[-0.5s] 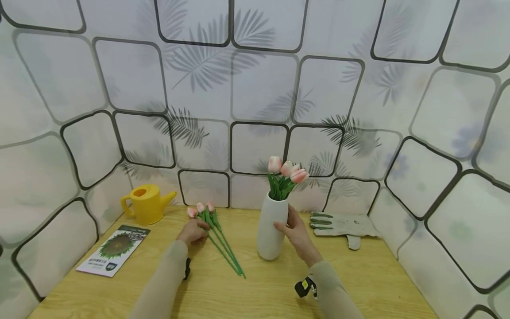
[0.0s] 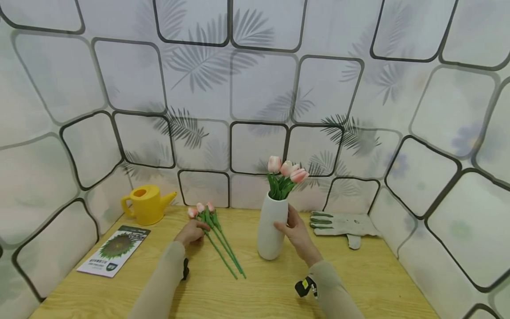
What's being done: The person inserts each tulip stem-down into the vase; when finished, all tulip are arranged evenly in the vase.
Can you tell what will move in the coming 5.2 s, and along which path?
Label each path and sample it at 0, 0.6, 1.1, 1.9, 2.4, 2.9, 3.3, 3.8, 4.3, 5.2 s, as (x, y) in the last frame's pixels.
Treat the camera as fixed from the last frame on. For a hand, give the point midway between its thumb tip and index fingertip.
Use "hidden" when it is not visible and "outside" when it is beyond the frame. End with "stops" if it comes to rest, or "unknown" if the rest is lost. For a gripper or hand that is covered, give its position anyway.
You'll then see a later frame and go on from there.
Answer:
pink tulip with green stem: (210, 238) (208, 224) (204, 210) (208, 197) (214, 179) (222, 159) (240, 153) (250, 160) (258, 169) (265, 176)
left hand: (205, 232) (207, 216) (202, 203) (206, 189) (212, 170) (227, 154) (247, 153) (255, 162) (264, 173) (268, 181)

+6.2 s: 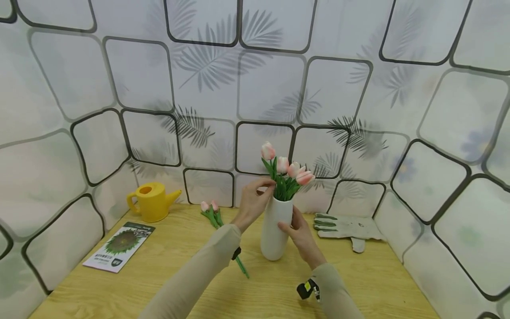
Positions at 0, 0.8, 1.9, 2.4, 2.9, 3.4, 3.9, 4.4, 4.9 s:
left hand: (276, 184) (274, 189) (248, 209) (229, 211) (214, 221) (212, 222) (209, 225) (209, 226) (212, 223)

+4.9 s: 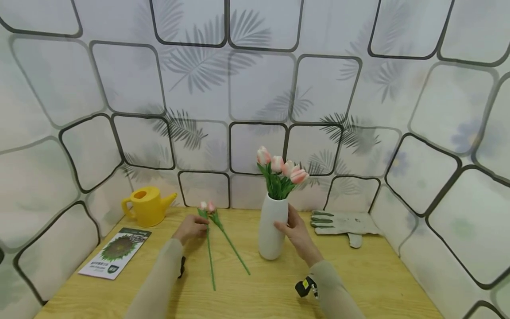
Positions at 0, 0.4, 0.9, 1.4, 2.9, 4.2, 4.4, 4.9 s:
pale pink tulip with green stem: (209, 242) (211, 231) (212, 217) (216, 197) (217, 157) (267, 171) (273, 178) (283, 186)
left hand: (209, 225) (208, 215) (208, 200) (212, 182) (216, 148) (272, 177) (277, 185) (284, 194)

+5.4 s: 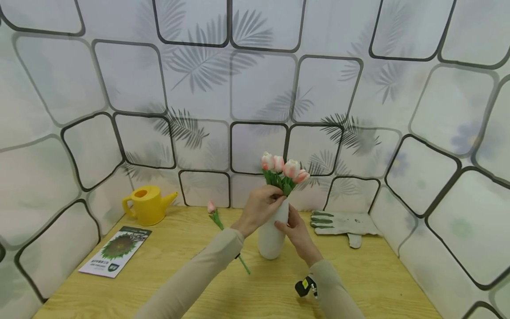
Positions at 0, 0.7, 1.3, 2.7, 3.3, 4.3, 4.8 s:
pink tulip with green stem: (227, 237) (227, 237) (227, 237) (228, 237) (227, 237) (224, 241) (224, 227)
left hand: (284, 197) (277, 195) (257, 197) (226, 222) (223, 228) (224, 230) (222, 214)

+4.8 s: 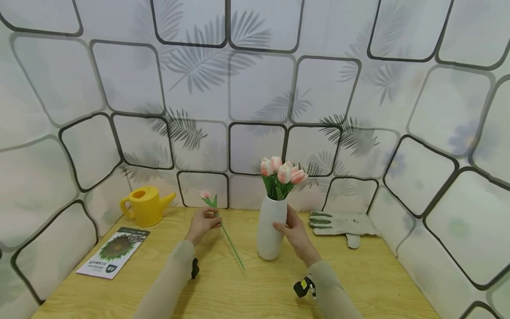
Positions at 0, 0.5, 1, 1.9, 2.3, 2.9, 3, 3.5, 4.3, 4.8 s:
pink tulip with green stem: (222, 228) (214, 208) (208, 192) (209, 168) (216, 156) (228, 150) (232, 152) (246, 152) (261, 175) (272, 187)
left hand: (220, 215) (213, 198) (206, 182) (208, 163) (221, 156) (236, 153) (241, 155) (254, 157) (264, 178) (271, 191)

